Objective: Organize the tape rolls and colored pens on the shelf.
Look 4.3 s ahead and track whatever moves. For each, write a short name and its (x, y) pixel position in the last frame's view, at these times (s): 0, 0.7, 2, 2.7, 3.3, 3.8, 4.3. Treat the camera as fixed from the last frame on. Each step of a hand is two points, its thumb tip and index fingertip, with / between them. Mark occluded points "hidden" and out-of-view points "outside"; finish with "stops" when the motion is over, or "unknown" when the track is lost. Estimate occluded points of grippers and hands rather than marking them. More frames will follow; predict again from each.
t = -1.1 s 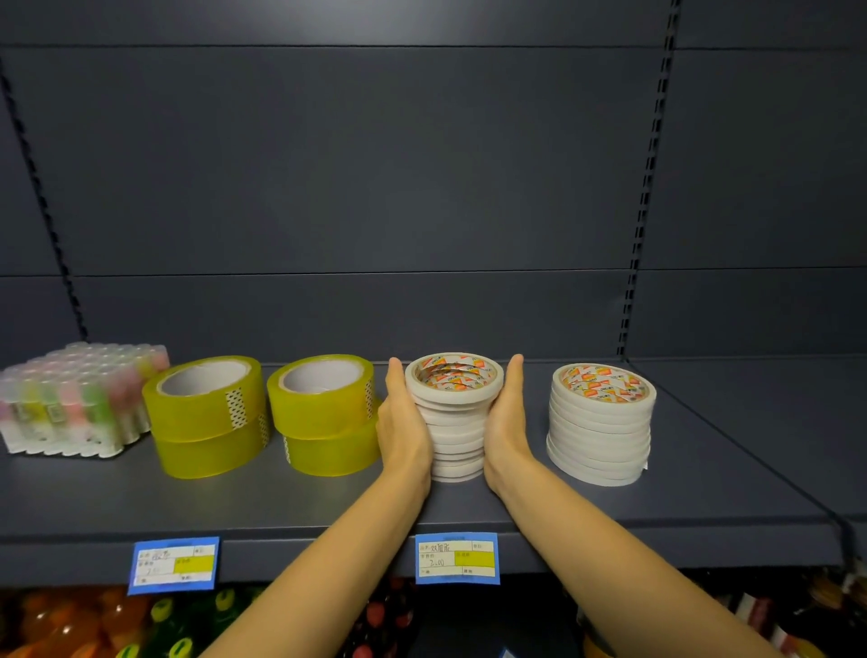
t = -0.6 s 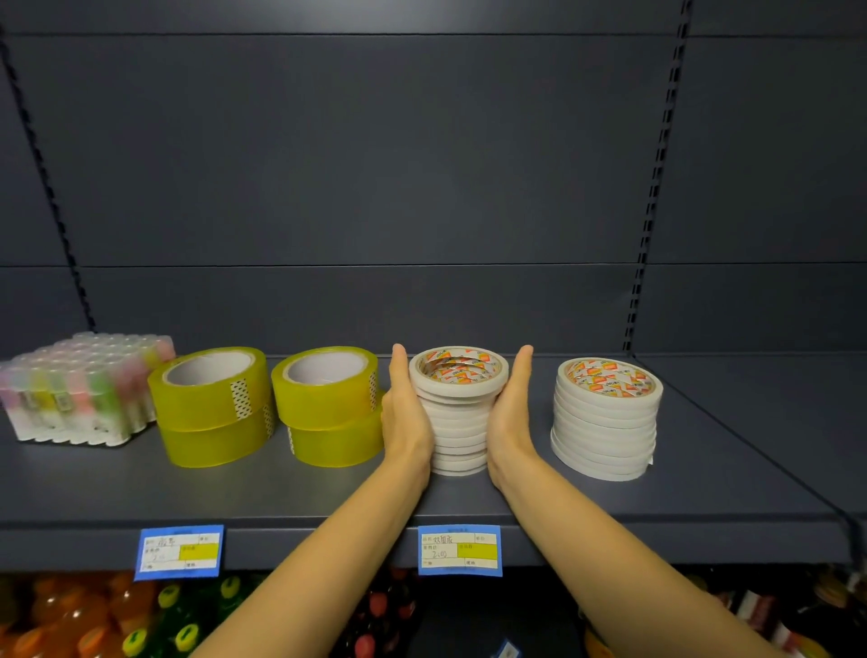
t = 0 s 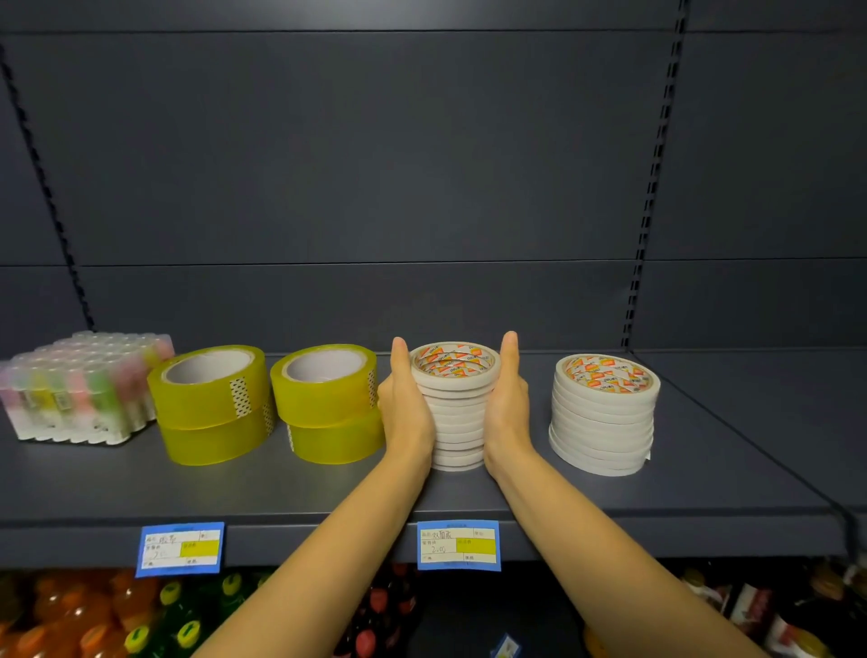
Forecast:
stack of thin white tape rolls: (457, 404) (472, 404) (495, 403) stops
stack of two yellow tape rolls: (328, 403) (328, 403) (338, 403) (351, 405) stops
stack of two yellow tape rolls: (213, 403) (213, 403) (213, 403) (213, 403) (213, 403) (214, 410) (186, 412)
left hand: (398, 337)/(443, 356) (417, 337)/(466, 359) (285, 358)/(305, 362) (289, 364)/(313, 380) (127, 370)/(144, 357) (174, 360)/(216, 366) (120, 350)/(174, 352)
right hand: (503, 335)/(456, 355) (533, 347)/(488, 363) (401, 344)/(386, 355) (407, 353)/(391, 372) (207, 382)/(208, 345) (250, 355)/(222, 374) (241, 350)/(252, 358)

